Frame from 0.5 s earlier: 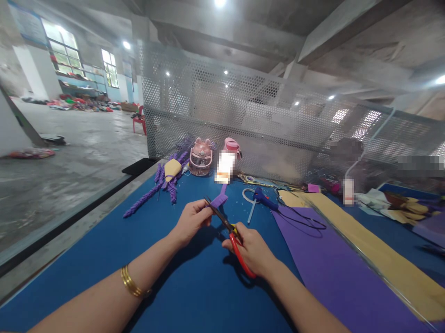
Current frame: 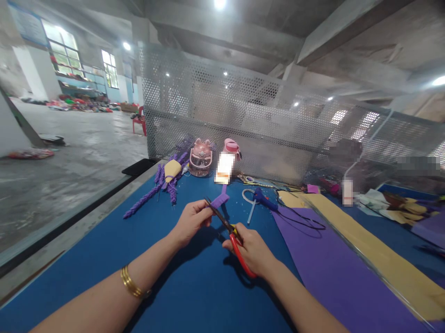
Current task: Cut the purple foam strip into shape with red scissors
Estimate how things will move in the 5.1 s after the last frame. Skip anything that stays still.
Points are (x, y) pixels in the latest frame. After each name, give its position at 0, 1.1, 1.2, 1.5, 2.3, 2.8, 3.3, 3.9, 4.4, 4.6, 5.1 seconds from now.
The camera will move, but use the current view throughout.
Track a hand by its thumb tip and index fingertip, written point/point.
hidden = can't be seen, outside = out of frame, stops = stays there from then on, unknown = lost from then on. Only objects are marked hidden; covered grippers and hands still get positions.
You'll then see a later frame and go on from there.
purple foam strip: (217, 203) (217, 204) (217, 204) (216, 205) (215, 207) (213, 211) (214, 211) (214, 211) (213, 212) (213, 212) (218, 200)
right hand: (222, 240)/(236, 243) (219, 249)/(236, 242) (219, 250)/(236, 243) (219, 248)/(234, 245) (219, 242)/(237, 246) (231, 242)/(238, 248) (228, 244)/(234, 248) (231, 242)/(238, 249) (230, 244)/(239, 249) (229, 243)/(239, 249) (225, 248)/(235, 246)

